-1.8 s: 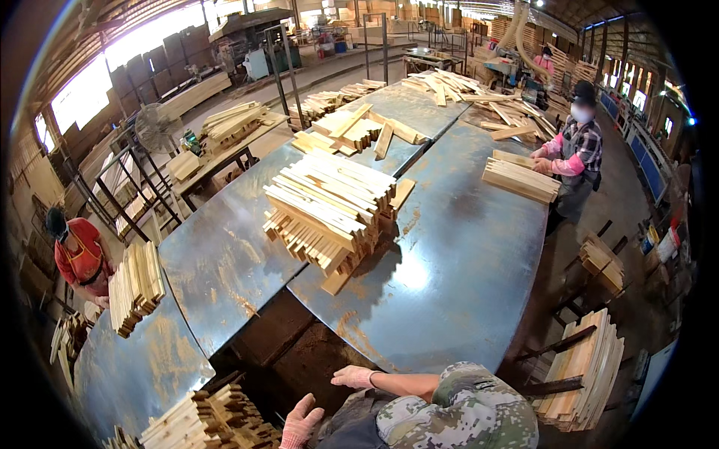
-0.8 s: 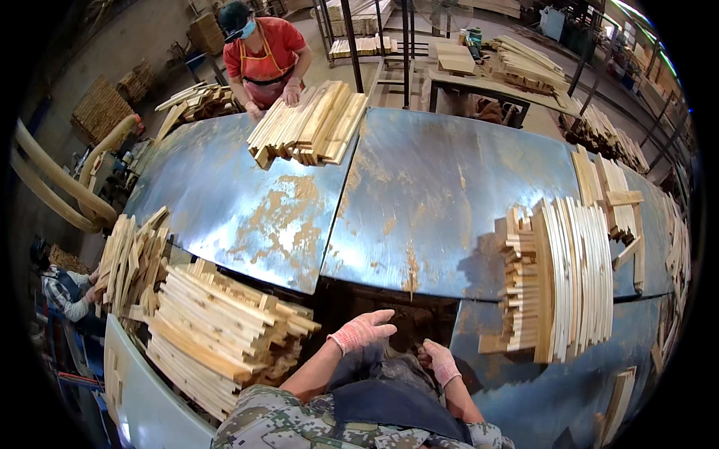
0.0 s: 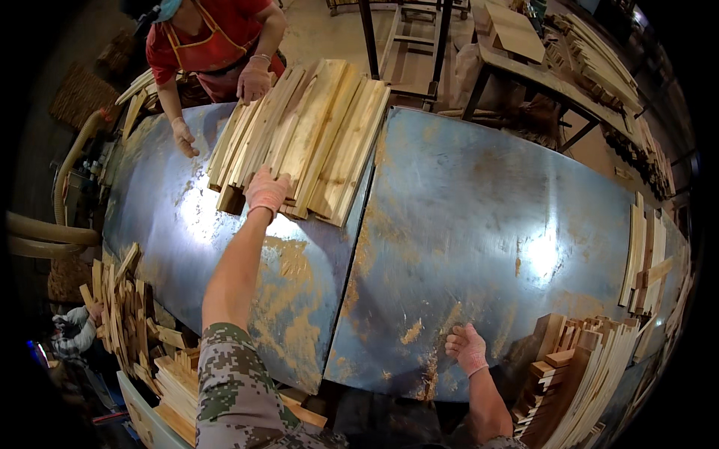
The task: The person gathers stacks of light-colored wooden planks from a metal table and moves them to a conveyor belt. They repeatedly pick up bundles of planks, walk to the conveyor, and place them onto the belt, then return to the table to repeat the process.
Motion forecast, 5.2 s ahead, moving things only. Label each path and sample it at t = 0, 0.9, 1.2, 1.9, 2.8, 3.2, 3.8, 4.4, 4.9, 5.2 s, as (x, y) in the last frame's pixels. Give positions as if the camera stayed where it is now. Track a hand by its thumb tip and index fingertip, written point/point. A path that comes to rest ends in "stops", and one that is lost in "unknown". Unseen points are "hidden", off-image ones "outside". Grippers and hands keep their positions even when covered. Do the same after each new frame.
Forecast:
pair of narrow pale planks: hidden (308, 128) (312, 127) (452, 318) (540, 409) (545, 405) (550, 389) (553, 397) stops
wide tan plank: hidden (324, 130) (330, 128) (468, 330) outside outside outside outside outside outside
left hand: (288, 176)/(267, 169) (305, 189)/(277, 151) (319, 196)/(296, 168) (438, 397)/(432, 354) outside/(514, 435) outside/(521, 430) (538, 433)/(530, 416) (461, 433)/(457, 429) outside outside/(203, 439)
right hand: (471, 324)/(455, 331) (471, 328)/(455, 336) (468, 326)/(452, 334) (443, 360)/(446, 337) outside outside outside outside outside outside/(214, 432)

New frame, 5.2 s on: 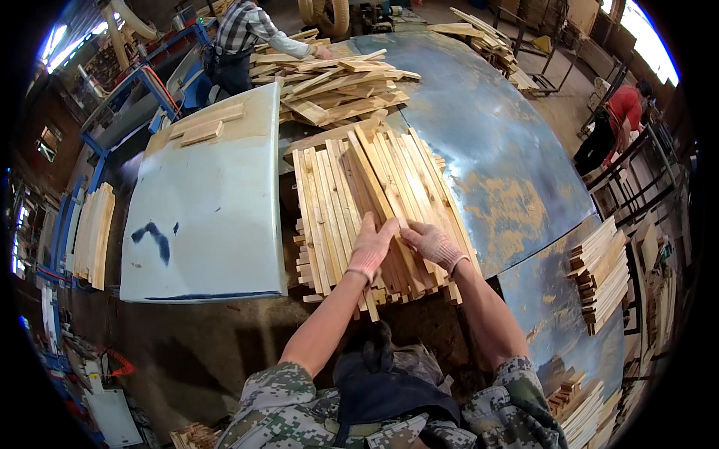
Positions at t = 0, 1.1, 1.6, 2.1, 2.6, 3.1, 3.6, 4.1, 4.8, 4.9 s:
bundle of narrow pale planks: (601, 273) (601, 273) (601, 273) (601, 273) (599, 269) (600, 270) (567, 302) (543, 321) (537, 314) (537, 307)
wide tan plank: (393, 208) (358, 163) (398, 151) (397, 163) stops
wide knotty plank: (379, 211) (354, 157) (392, 143) (391, 158) stops
wide golden-brown board: (604, 260) (604, 260) (604, 260) (604, 260) (606, 256) (606, 259) (576, 290) (553, 310) (553, 304) (551, 300)
left hand: (395, 219)/(366, 215) (329, 161)/(331, 152) (397, 147)/(397, 120) (551, 241)/(546, 230) (577, 251)/(566, 235) (586, 248)/(576, 235) (540, 281)/(531, 269) (527, 283)/(516, 274) (529, 277)/(518, 271) (528, 273)/(516, 264)
right hand: (400, 234)/(410, 224) (459, 331)/(459, 319) (516, 339)/(517, 341) (589, 330)/(590, 341) (597, 323)/(591, 325) (604, 305)/(597, 312) (560, 355)/(551, 360) (546, 374)/(542, 371) (564, 358)/(552, 347) (571, 349)/(559, 337)

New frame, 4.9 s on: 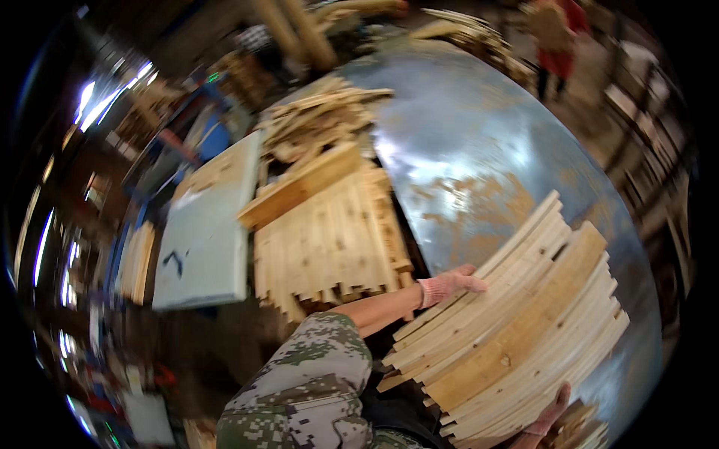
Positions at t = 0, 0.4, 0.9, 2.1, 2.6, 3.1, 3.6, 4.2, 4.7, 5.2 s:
bundle of narrow pale planks: (511, 331) (416, 310) (209, 342) (178, 269) (170, 268) stops
wide golden-brown board: (522, 323) (408, 314) (196, 341) (167, 265) (149, 257) (188, 277) (177, 277) stops
small batch of pale planks: hidden hidden hidden hidden hidden hidden hidden (145, 273) (150, 274) (135, 222)
left hand: (486, 288)/(484, 275) (299, 320)/(322, 276) (168, 361)/(175, 346) (155, 269)/(160, 268) (156, 284)/(157, 271) (154, 287)/(155, 273) (151, 286)/(155, 275) (142, 305)/(142, 288) (124, 301)/(123, 292) (121, 300)/(121, 296)
right hand: (572, 385)/(560, 366) (563, 350)/(536, 316) (252, 303)/(255, 298) (185, 240)/(201, 242) (155, 278)/(156, 255) (196, 294)/(207, 278) (156, 320)/(161, 311) (147, 274)/(158, 270) (143, 276)/(154, 269) (167, 266)/(164, 251)

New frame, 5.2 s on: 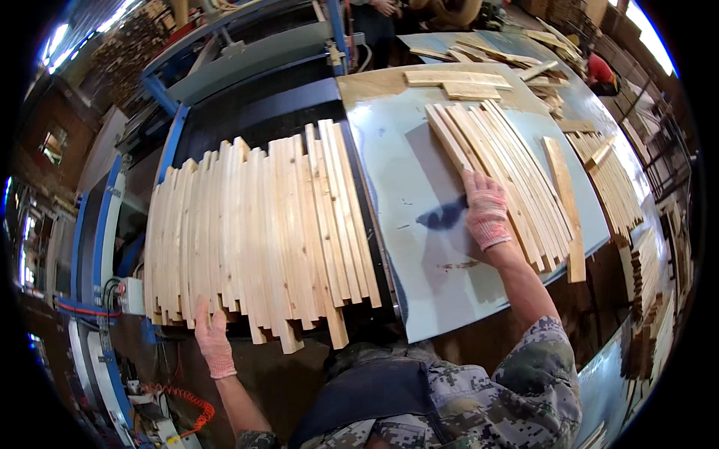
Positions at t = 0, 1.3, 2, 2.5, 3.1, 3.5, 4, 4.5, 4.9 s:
bundle of narrow pale planks: (506, 185) (506, 185) (506, 185) (506, 185) (506, 185) (501, 213) (472, 223) (244, 260) (163, 271)
wide golden-brown board: (566, 208) (566, 208) (571, 235) (562, 223) (547, 212) (517, 192) (506, 205) (292, 239) (194, 260)
few narrow pale planks: (477, 185) (373, 199) (310, 96) (310, 96) (310, 96) (310, 96) hidden hidden hidden
left hand: (220, 313)/(203, 297) (141, 291)/(129, 284) (299, 311)/(298, 288) (443, 261)/(440, 242) (452, 265)/(447, 248) (483, 273)/(462, 245) (466, 283)/(429, 255) (238, 309)/(212, 283) (186, 302)/(162, 290)
right hand: (476, 197)/(471, 169) (380, 187)/(383, 179) (562, 268)/(579, 249) (581, 299)/(578, 282) (589, 274)/(572, 261) (553, 222)/(545, 226) (507, 223)/(502, 217) (269, 278)/(275, 254) (176, 282)/(186, 268)

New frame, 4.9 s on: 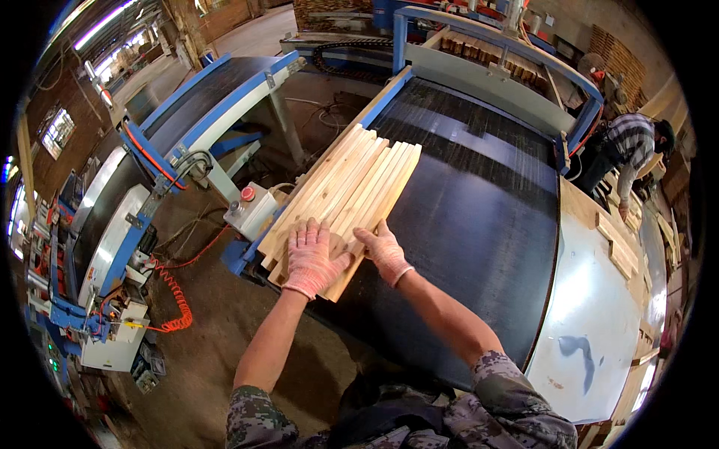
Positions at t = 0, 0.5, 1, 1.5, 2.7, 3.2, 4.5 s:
bundle of narrow pale planks: (340, 204) (364, 190) hidden hidden hidden hidden hidden
wide golden-brown board: (376, 219) (383, 201) hidden hidden hidden hidden hidden
left hand: (349, 257)/(321, 221) (346, 233)/(332, 207) (545, 397)/(549, 385) outside/(540, 445) unknown
right hand: (359, 230)/(367, 221) (395, 314)/(393, 311) (508, 429)/(504, 416) outside outside outside unknown

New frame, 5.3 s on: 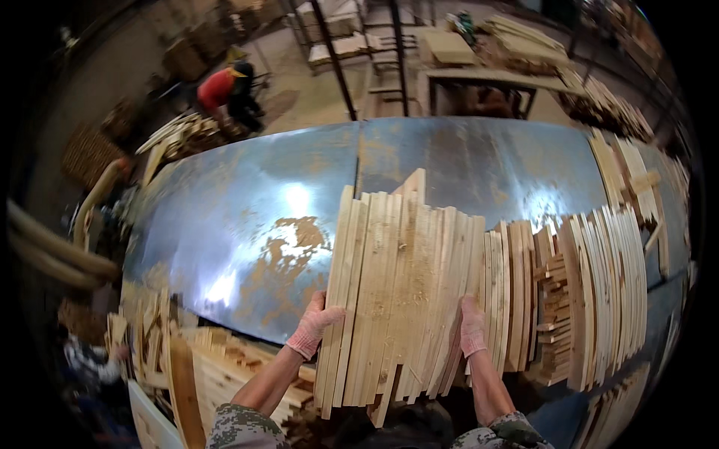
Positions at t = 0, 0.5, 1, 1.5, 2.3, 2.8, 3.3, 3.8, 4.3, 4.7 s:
bundle of rough pale planks: (399, 294) (398, 406) outside hidden hidden hidden hidden hidden hidden hidden
left hand: (342, 308)/(336, 293) outside/(313, 425) outside unknown
right hand: (467, 295)/(458, 311) (500, 313)/(484, 325) (436, 377)/(412, 356) outside outside unknown

